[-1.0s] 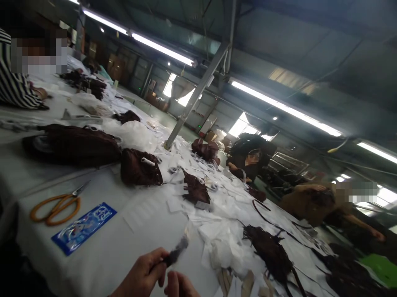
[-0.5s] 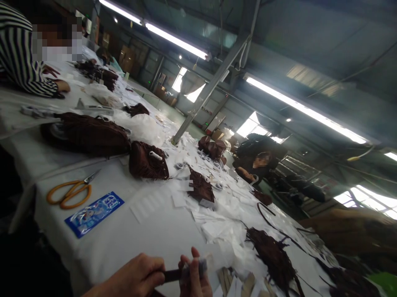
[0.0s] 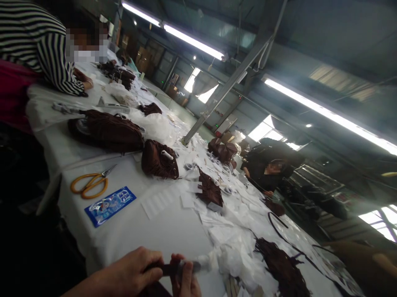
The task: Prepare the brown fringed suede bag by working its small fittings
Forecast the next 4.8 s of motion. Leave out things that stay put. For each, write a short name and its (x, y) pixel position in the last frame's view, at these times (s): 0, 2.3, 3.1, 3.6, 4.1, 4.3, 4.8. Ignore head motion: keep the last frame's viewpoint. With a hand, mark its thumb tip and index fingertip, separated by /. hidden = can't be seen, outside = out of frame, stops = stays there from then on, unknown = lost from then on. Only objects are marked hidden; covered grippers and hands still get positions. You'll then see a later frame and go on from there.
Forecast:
brown suede bag's plastic-wrapped strap: (181, 267) (160, 274) (133, 257) (143, 264) (160, 274) (173, 283) (191, 296)
left hand: (162, 273)/(161, 281) (149, 271)/(150, 273) (136, 247)/(144, 251) (135, 254)/(145, 279) (153, 257)/(151, 263) (181, 270)/(171, 278) outside
right hand: (190, 262)/(174, 257) (165, 278)/(159, 270) (139, 277)/(133, 276) (177, 285)/(183, 253) (179, 286)/(179, 284) (179, 291)/(182, 281) outside/(194, 292)

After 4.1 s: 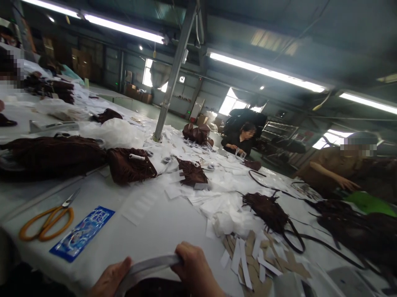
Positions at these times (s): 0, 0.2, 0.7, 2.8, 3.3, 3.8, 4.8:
brown suede bag's plastic-wrapped strap: (152, 265) (163, 265) (181, 266) (179, 267) (176, 266) (169, 279) (177, 275)
left hand: (136, 255)/(140, 260) (162, 252)/(157, 262) (179, 267)/(168, 277) (174, 269)/(182, 263) (175, 274)/(176, 276) (174, 252)/(172, 259) (184, 268)/(179, 277)
right hand: (177, 264)/(174, 263) (174, 268)/(174, 259) (198, 271)/(186, 261) unknown

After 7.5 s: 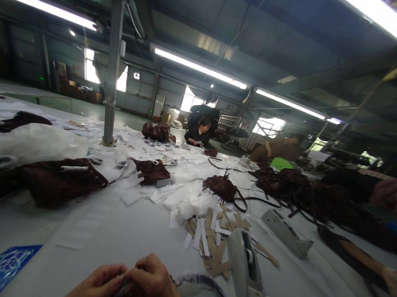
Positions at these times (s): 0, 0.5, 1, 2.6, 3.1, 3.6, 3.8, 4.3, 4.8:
brown suede bag's plastic-wrapped strap: (126, 287) (122, 264) (126, 272) (118, 281) (121, 281) (123, 281) (120, 281) (122, 284) outside
small brown and white cardboard strip: hidden hidden (202, 226) hidden hidden (131, 288) (129, 285) hidden hidden
right hand: (126, 284)/(127, 273) (202, 232)/(201, 235) (206, 229)/(203, 225) unknown

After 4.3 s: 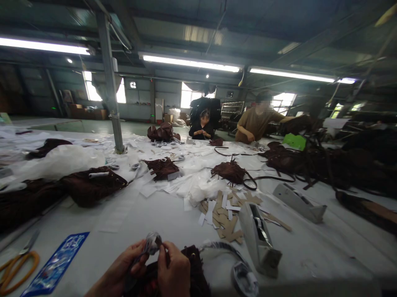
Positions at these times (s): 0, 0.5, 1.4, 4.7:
brown suede bag's plastic-wrapped strap: (152, 243) (160, 250) (167, 253) (161, 251)
left hand: (150, 242)/(152, 246) (160, 250)/(161, 257) (167, 247)/(163, 242) (162, 256)/(163, 262)
right hand: (163, 245)/(158, 248) (165, 245)/(161, 255) (167, 255)/(163, 260) (166, 248)/(164, 251)

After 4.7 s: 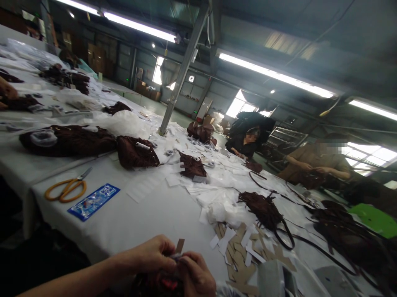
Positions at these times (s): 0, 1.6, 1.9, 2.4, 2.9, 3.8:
brown suede bag's plastic-wrapped strap: (176, 259) (167, 262) (171, 259) (170, 261) (161, 257) (170, 247)
small brown and white cardboard strip: (180, 247) (176, 245) (176, 248) (172, 255) (169, 256) (171, 245)
left hand: (177, 268)/(174, 273) (173, 261)/(173, 262) (174, 263)/(176, 263) (169, 261)/(174, 253) (168, 247)/(170, 240) (169, 244)/(170, 236)
right hand: (182, 260)/(177, 261) (175, 267)/(168, 258) (179, 264)/(180, 235) (179, 255)/(172, 260) (177, 268)/(168, 256) (168, 248)/(175, 239)

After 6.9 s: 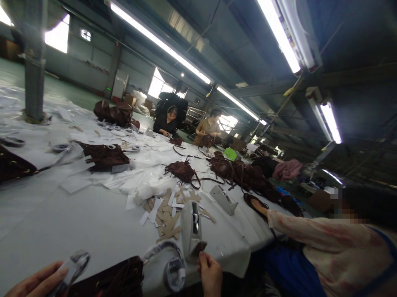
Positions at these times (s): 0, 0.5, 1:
brown suede bag's plastic-wrapped strap: hidden (63, 272) (76, 272)
small brown and white cardboard strip: hidden (62, 272) (75, 273)

